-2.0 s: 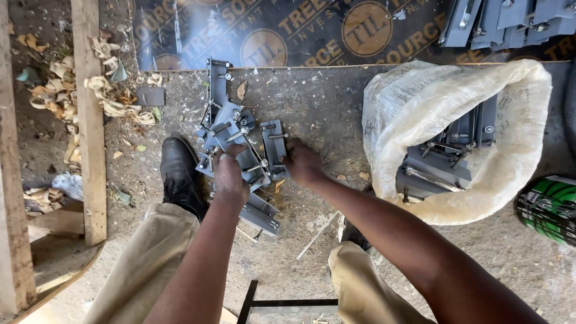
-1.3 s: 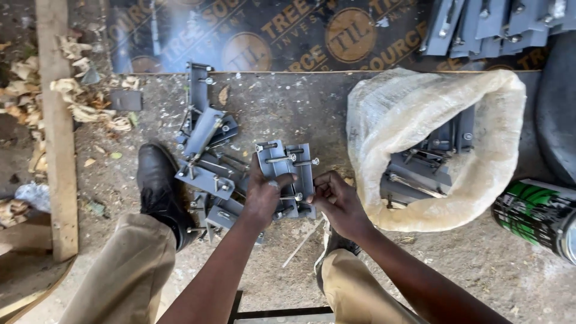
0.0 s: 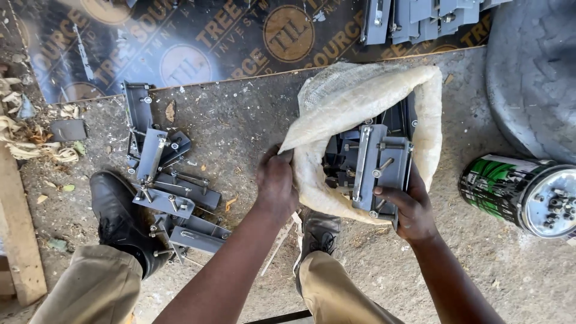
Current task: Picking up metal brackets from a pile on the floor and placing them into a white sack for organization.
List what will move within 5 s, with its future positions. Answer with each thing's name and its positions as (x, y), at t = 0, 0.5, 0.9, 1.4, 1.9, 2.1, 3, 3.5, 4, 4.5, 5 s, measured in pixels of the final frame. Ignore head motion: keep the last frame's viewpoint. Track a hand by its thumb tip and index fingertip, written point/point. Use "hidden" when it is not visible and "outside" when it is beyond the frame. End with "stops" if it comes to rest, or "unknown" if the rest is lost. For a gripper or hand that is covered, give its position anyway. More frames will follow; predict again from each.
white woven sack: (364, 142) (363, 132) (366, 141) (371, 145) (370, 146) (372, 144) (377, 142) stops
gray metal bracket with bolts: (393, 176) (388, 174) (383, 173) (364, 155) hidden hidden hidden hidden hidden hidden hidden
gray metal bracket with bolts: (151, 155) (151, 155) (151, 155) (151, 155) (151, 155) (151, 155) (151, 155) (135, 135) (180, 185) (203, 166) (353, 154)
gray metal bracket with bolts: (139, 108) (139, 108) (139, 108) (139, 108) (139, 108) (139, 108) (139, 108) (131, 99) (212, 222) (318, 177) (412, 140)
gray metal bracket with bolts: (175, 148) (175, 148) (175, 148) (175, 148) (175, 148) (175, 148) (175, 148) (175, 148) (238, 160) (287, 163) (287, 163)
left hand: (293, 151)/(301, 140) (289, 148)/(294, 145) (300, 149)/(305, 145) (310, 146)/(306, 134) (313, 156)/(309, 149) (320, 167)/(315, 172) (203, 190)/(166, 186) (156, 144)/(123, 137) (179, 200)/(191, 193) (219, 183)/(218, 159) (371, 178)/(349, 164)
right hand: (378, 190)/(389, 155) (310, 159)/(328, 128) (366, 176)/(389, 149) (330, 162)/(378, 132) (338, 168)/(346, 135) (337, 170)/(348, 133) (268, 240)/(280, 247) (232, 254)/(234, 256) (239, 172)/(242, 176) (321, 172)/(319, 158) (390, 139)/(404, 127)

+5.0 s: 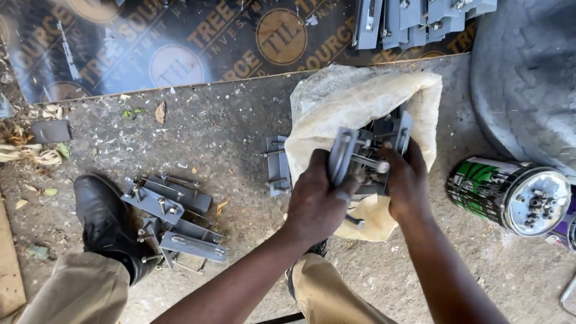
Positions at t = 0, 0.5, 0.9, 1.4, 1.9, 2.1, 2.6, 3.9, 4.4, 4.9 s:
white woven sack: (364, 144) (364, 144) (366, 145) (367, 142) (376, 148) (373, 153) (367, 154) (369, 148) stops
gray metal bracket with bolts: (343, 157) (363, 160) (384, 140) (382, 129) (386, 130) (388, 132) (380, 136) hidden hidden hidden
gray metal bracket with bolts: (278, 166) (278, 166) (278, 166) (278, 166) (278, 166) (278, 166) (278, 166) (273, 159) (259, 203) (373, 183)
gray metal bracket with bolts: (153, 204) (153, 204) (153, 204) (153, 204) (153, 204) (153, 204) (153, 204) (133, 173) (168, 184) (288, 156)
left hand: (360, 181)/(339, 168) (377, 188)/(351, 166) (390, 173)/(363, 140) (403, 171)/(396, 137) (413, 158)/(416, 133) (404, 173)/(415, 141) (411, 182)/(414, 142) (144, 179)/(129, 165) (142, 164)/(172, 165) (318, 172)/(303, 166)
right hand: (378, 144)/(392, 132) (393, 134)/(416, 124) (430, 169)/(432, 170) (442, 166)/(448, 172) (443, 172)/(459, 181) (435, 180)/(447, 178) (422, 185)/(436, 170) (261, 188)/(264, 150) (266, 209)/(264, 172) (364, 195)/(389, 153)

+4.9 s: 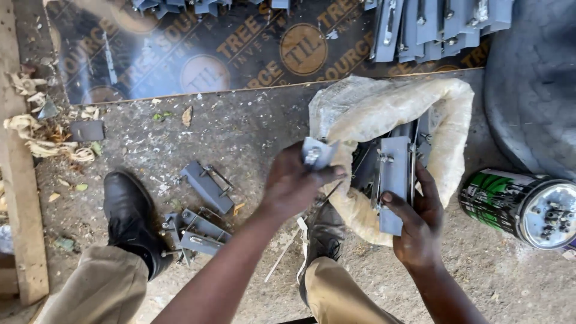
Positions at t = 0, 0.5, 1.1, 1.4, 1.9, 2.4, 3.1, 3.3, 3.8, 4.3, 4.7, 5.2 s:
white woven sack: (392, 151) (383, 144) (386, 131) (385, 137) (383, 132) (388, 137) (385, 140) (381, 139) (388, 138) stops
gray metal bracket with bolts: (394, 184) (394, 172) hidden hidden hidden hidden hidden hidden hidden hidden hidden hidden
gray metal bracket with bolts: (315, 155) (314, 116) (338, 95) (342, 100) (398, 138) (402, 107) (396, 104) hidden hidden hidden hidden hidden
gray metal bracket with bolts: (207, 187) (207, 187) (207, 187) (207, 187) (207, 187) (207, 187) (207, 187) (207, 187) (207, 187) (207, 187) (223, 189) (270, 175)
gray metal bracket with bolts: (202, 244) (202, 244) (202, 244) (202, 244) (202, 244) (202, 244) (202, 244) (202, 244) (202, 244) (202, 244) (219, 242) (213, 223)
left hand: (345, 171)/(329, 165) (351, 124)/(340, 115) (349, 116)/(345, 104) (363, 111)/(345, 99) (418, 126)/(391, 123) (369, 76)/(376, 80) (389, 69)/(392, 58) (393, 96)/(391, 94) (293, 190)/(274, 181) (230, 239)/(220, 271) (226, 240)/(218, 246) (234, 212)/(222, 213)
right hand: (386, 194)/(410, 156) (384, 177)/(411, 145) (362, 105)/(373, 87) (362, 101)/(372, 85) (384, 176)/(416, 132) (391, 124)/(426, 103) (389, 109)/(410, 84) (379, 104)/(400, 82) (381, 119)/(392, 104) (222, 194)/(227, 172) (215, 192)/(228, 183) (260, 166)/(272, 165)

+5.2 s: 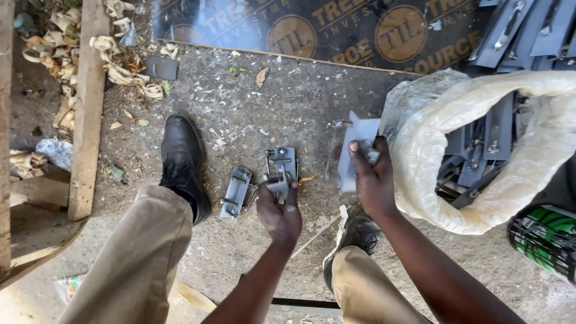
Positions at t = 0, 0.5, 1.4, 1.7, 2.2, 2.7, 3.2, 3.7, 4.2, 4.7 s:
white woven sack: (477, 148) (477, 148) (460, 160) (467, 160) (449, 156) (467, 156) (468, 154) (474, 150) stops
gray metal bracket with bolts: (356, 153) (435, 191) (443, 178) (445, 174) hidden hidden hidden hidden hidden hidden
gray metal bracket with bolts: (278, 187) (369, 162) (421, 241) (420, 230) (540, 147) (522, 185) (522, 185) hidden hidden hidden
left hand: (296, 183)/(282, 181) (342, 120)/(367, 124) (439, 228)/(425, 210) (433, 221)/(414, 195) (542, 165)/(528, 111) (482, 172)/(475, 144) (494, 174)/(485, 125) (442, 104)/(427, 83) (403, 127)/(390, 107) (300, 167)/(268, 157)
right hand: (347, 142)/(356, 144) (442, 190)/(422, 157) (426, 178)/(452, 153) (448, 200)/(492, 158) (528, 204)/(520, 206) (563, 196)/(550, 200) (557, 204)/(561, 210) (433, 179)/(430, 159) (428, 183)/(421, 159) (341, 212)/(342, 200)

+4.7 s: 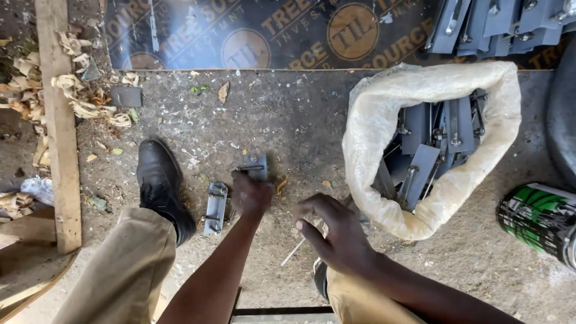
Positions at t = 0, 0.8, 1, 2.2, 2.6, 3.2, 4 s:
gray metal bracket with bolts: (253, 171) (451, 154) (425, 152) (407, 142) (412, 144) hidden hidden
gray metal bracket with bolts: (215, 209) (215, 209) (215, 209) (215, 209) (244, 169) (479, 135) hidden
left hand: (274, 178)/(242, 172) (385, 95)/(371, 89) (381, 91)/(389, 92) (224, 231)/(193, 219) (255, 189)/(242, 182) (440, 78)/(430, 38) (433, 71)/(432, 48)
right hand: (298, 225)/(299, 213) (445, 194)/(477, 154) (419, 182)/(442, 137) (407, 148)/(407, 125) (423, 164)/(418, 154) (476, 156)/(478, 123) (390, 121)/(401, 85)

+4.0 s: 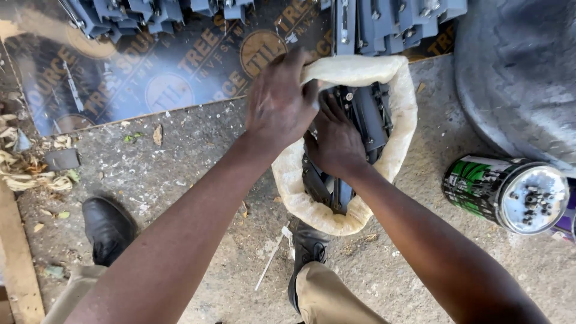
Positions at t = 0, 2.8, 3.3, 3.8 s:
left hand: (318, 83)/(310, 64) outside/(321, 294) (401, 281)/(365, 257) (381, 191)/(358, 187)

